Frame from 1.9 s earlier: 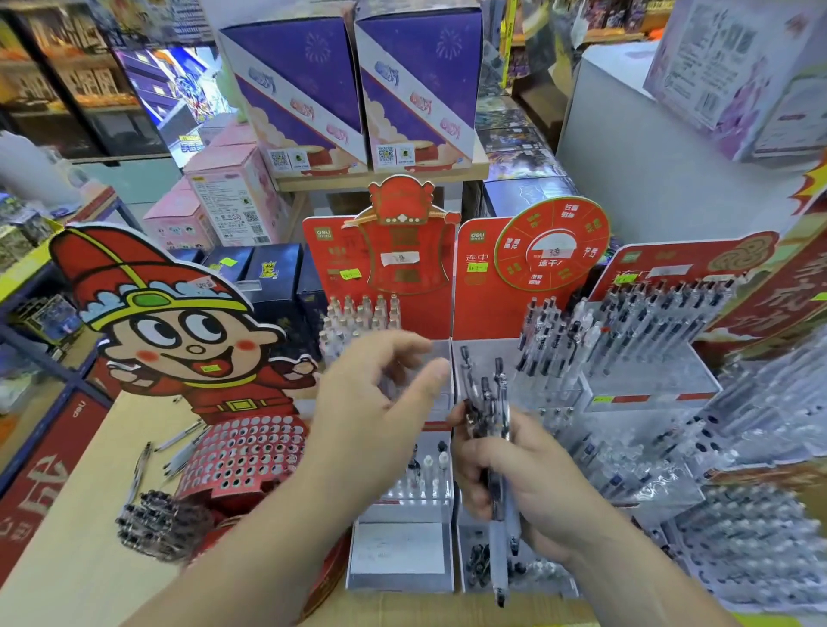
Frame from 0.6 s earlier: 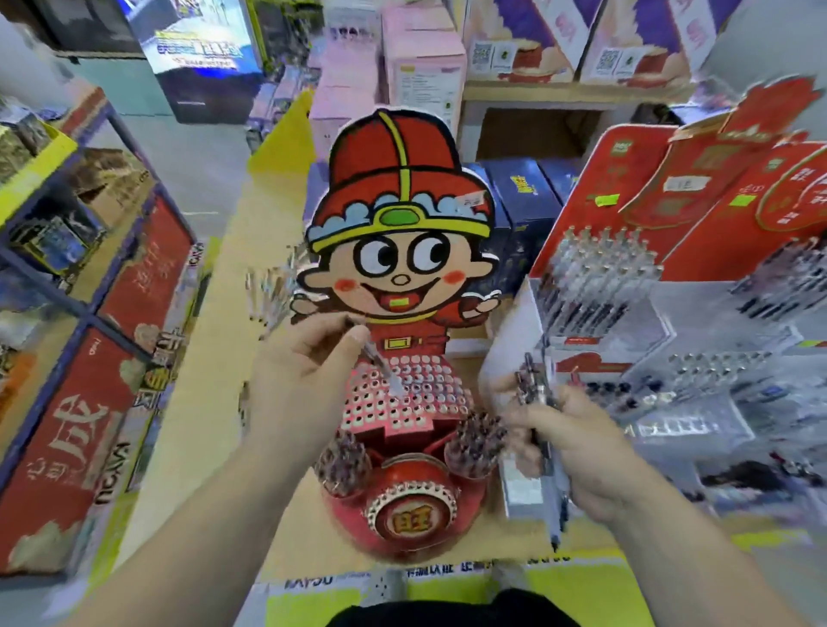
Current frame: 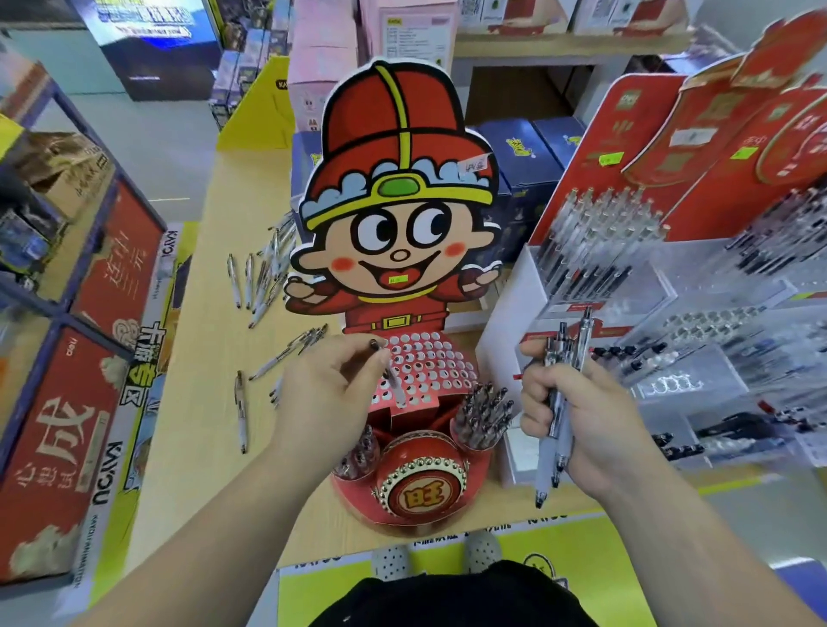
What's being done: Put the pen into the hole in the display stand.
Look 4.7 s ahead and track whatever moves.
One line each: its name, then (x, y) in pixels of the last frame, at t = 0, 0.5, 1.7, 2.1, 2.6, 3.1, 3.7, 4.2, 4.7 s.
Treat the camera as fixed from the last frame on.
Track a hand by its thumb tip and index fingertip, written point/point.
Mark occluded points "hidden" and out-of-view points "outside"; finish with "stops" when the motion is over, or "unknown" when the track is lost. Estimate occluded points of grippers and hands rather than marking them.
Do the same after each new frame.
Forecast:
small bunch of grey pens: (560, 403) (549, 406) (487, 420) (521, 406) (553, 395) (556, 395) (554, 406) (549, 406) (542, 409)
grey gel pen: (389, 372) (401, 382) hidden hidden (416, 388) stops
grey gel pen: hidden hidden (469, 372) (486, 384) (446, 347) (422, 369) (420, 369) (418, 389) (425, 388)
left hand: (382, 349)/(390, 350) (405, 368)/(399, 383) (457, 348)/(464, 354) (464, 339)/(472, 347) (420, 312)/(422, 305) (421, 346)/(426, 334) (414, 348)/(422, 334) (422, 367)/(421, 366) (447, 350)/(437, 330)
right hand: (526, 374)/(517, 346) (518, 372)/(508, 350) (453, 368)/(443, 371) (485, 361)/(467, 368) (517, 354)/(502, 363) (522, 351)/(503, 361) (521, 360)/(503, 372) (519, 360)/(501, 372) (503, 373)/(484, 373)

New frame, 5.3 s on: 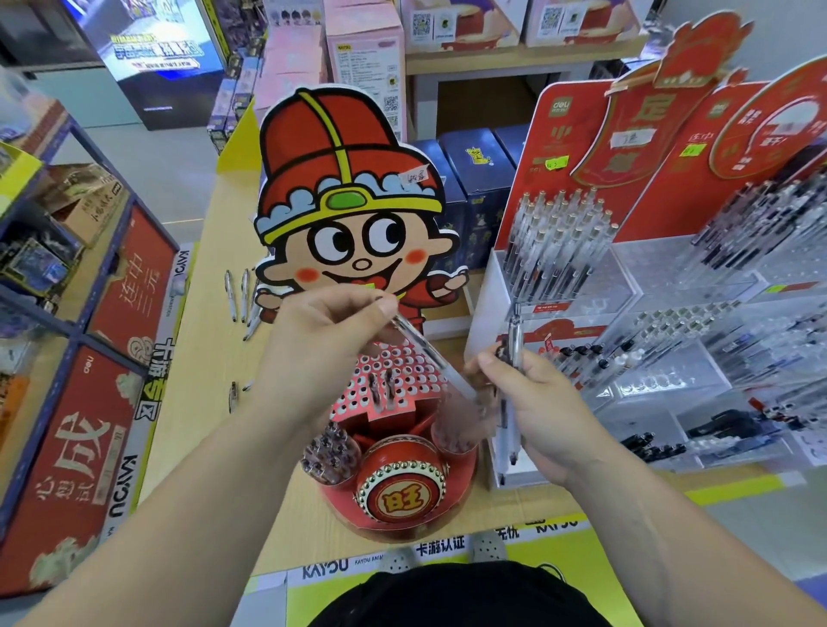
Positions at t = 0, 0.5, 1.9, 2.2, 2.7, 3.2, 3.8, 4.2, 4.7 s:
small bunch of grey pens: (509, 394) (522, 394) (493, 378) (419, 363) hidden hidden hidden hidden hidden
grey gel pen: (430, 352) (401, 369) (405, 382) hidden hidden hidden hidden hidden hidden
grey gel pen: hidden hidden hidden hidden (366, 366) (299, 355) (324, 376) (341, 381) (344, 389)
grey gel pen: hidden hidden hidden hidden (399, 352) (473, 354) (467, 364) (476, 358) (439, 339)
left hand: (387, 304)/(398, 309) (395, 342)/(405, 344) (409, 343)/(413, 334) (386, 320)/(401, 316) (343, 339)/(344, 334) (279, 323)/(265, 329) (315, 353)/(303, 361) (343, 367)/(327, 376) (346, 386)/(330, 392)
right hand: (477, 358)/(464, 372) (489, 358)/(478, 371) (475, 326)/(452, 352) (389, 317)/(368, 334) (379, 315)/(367, 339) (460, 315)/(439, 314) (462, 325)/(450, 321) (472, 314)/(461, 295) (455, 318)/(446, 310)

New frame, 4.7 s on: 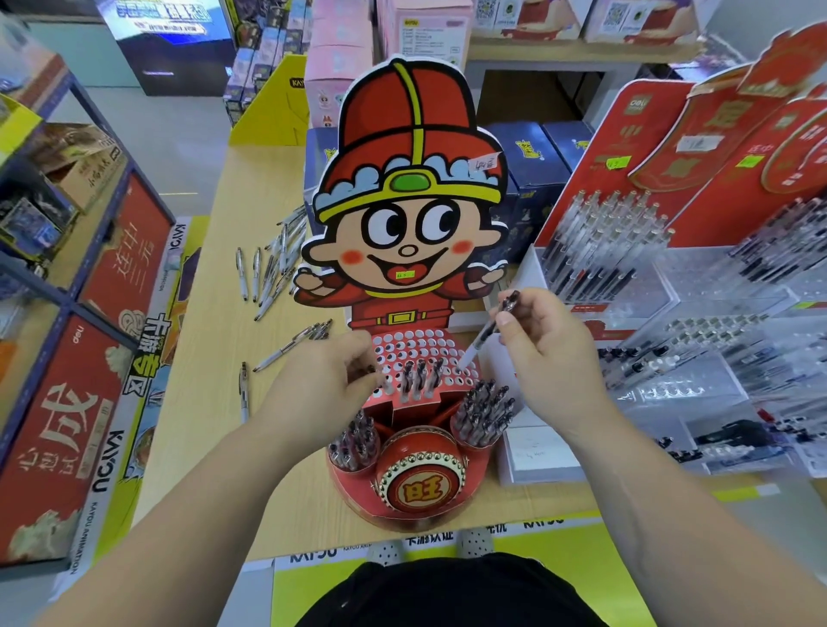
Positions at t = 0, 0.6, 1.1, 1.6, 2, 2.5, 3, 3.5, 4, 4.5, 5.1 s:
grey gel pen: (382, 376) (377, 375) (371, 365) (366, 365) (376, 372) (380, 378) (376, 372) (367, 373) (359, 378) (365, 377) (375, 372)
grey gel pen: (486, 332) (473, 354) (474, 355) (469, 356) (479, 346) (458, 351) (447, 366) stops
left hand: (382, 373)/(370, 378) (375, 363)/(362, 368) (363, 342)/(350, 348) (358, 339)/(345, 345) (373, 359)/(366, 363) (378, 368)/(370, 372) (378, 355)/(363, 363) (362, 361)/(353, 362) (353, 372)/(348, 374) (365, 367)/(345, 375) (380, 362)/(363, 365)
right hand: (502, 312)/(498, 303) (488, 344)/(483, 332) (490, 344)/(485, 334) (481, 347)/(477, 337) (494, 334)/(488, 328) (468, 345)/(459, 333) (454, 366)/(442, 348) (455, 361)/(446, 343) (455, 364)/(447, 348) (450, 368)/(440, 350) (447, 365)/(440, 346)

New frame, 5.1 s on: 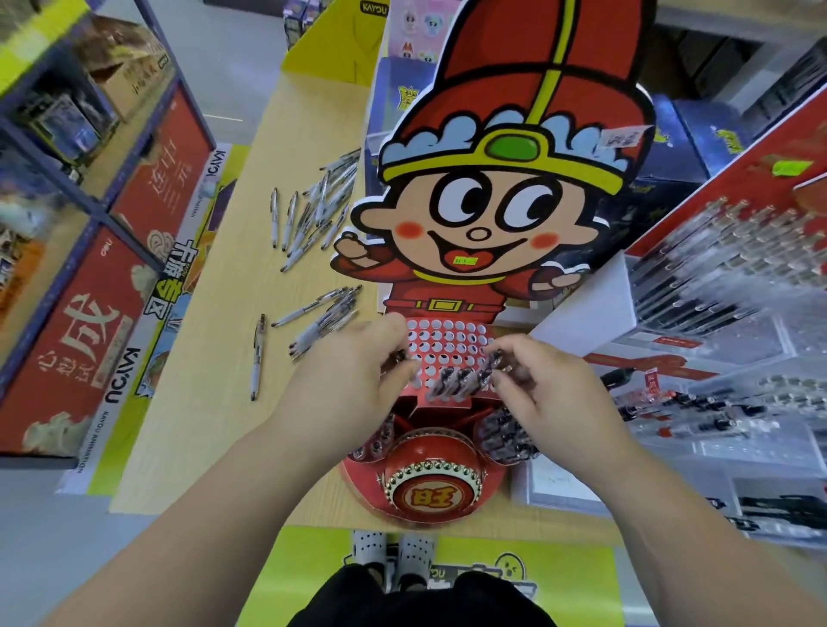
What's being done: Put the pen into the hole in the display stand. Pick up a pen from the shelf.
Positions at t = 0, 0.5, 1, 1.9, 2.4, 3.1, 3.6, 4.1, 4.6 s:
grey gel pen: (408, 368) (429, 373) (422, 369) hidden hidden hidden hidden hidden hidden
large bunch of grey pens: (324, 319) (324, 319) (324, 319) (324, 319) (324, 319) (324, 319) (328, 284) (318, 263) (313, 260)
left hand: (416, 358)/(396, 358) (424, 373)/(436, 356) (427, 366)/(423, 350) (324, 319)/(321, 307) (206, 311)/(218, 276) (243, 254)/(277, 206) (273, 247)/(322, 209) (266, 265)/(306, 245) (349, 201)/(382, 190)
right hand: (490, 373)/(485, 349) (494, 373)/(489, 348) (491, 372)/(486, 342) (521, 328)/(522, 308) (238, 345)/(251, 327) (250, 340)/(332, 343) (300, 288)/(348, 293) (303, 274)/(340, 271) (396, 234)/(426, 243)

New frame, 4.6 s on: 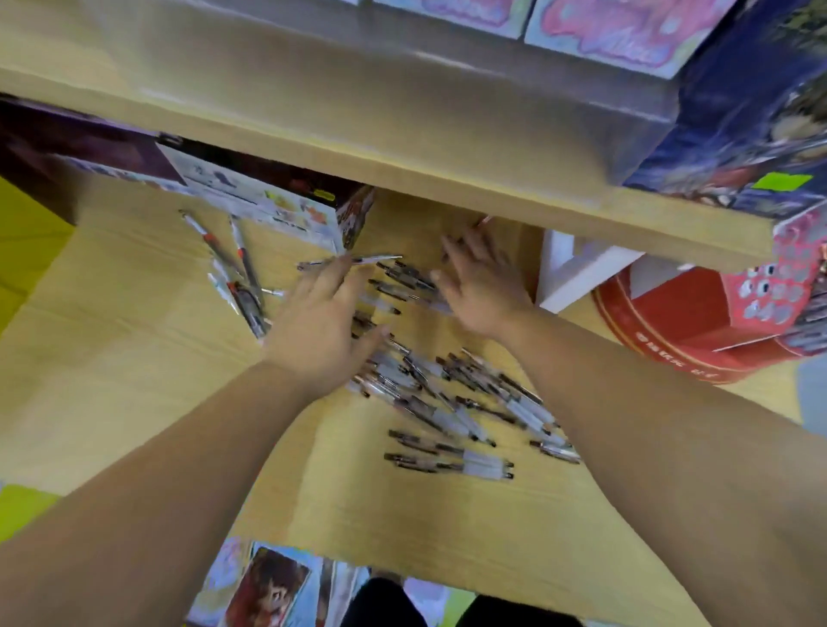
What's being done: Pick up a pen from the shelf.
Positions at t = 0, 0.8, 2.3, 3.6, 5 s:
large bunch of grey pens: (498, 392) (495, 399) (473, 397) (453, 369) (494, 385)
loose pile of pens: (375, 356) (367, 338) (384, 329) (361, 325) (368, 309)
red and white pen: (481, 224) hidden (434, 260) stops
left hand: (386, 324)/(364, 271) (417, 342)/(429, 310) (463, 445)/(405, 359) (436, 409)/(393, 377) (449, 387)/(401, 324)
right hand: (438, 269)/(446, 235) (481, 337)/(464, 331) (467, 449)/(470, 320) (460, 393)/(471, 331) (470, 378)/(488, 373)

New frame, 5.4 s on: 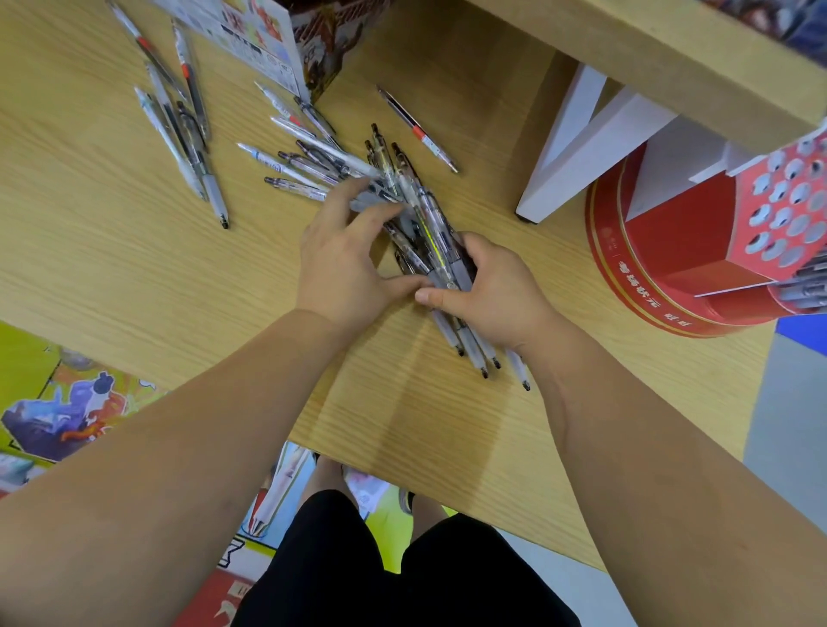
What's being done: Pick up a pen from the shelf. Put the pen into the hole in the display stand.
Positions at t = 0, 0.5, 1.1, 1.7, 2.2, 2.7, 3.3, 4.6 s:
large bunch of grey pens: (452, 284) (487, 298) (562, 355) (733, 522) outside outside outside outside
loose pile of pens: (329, 165) (339, 164) (359, 194) stops
grey gel pen: hidden hidden hidden (681, 404) outside outside outside outside
left hand: (431, 278)/(393, 208) (426, 269)/(428, 197) (455, 279)/(437, 225) (721, 346)/(662, 338) outside outside outside outside
right hand: (415, 288)/(436, 250) (459, 316)/(460, 291) (523, 357)/(532, 336) (674, 512)/(664, 450) outside outside outside outside

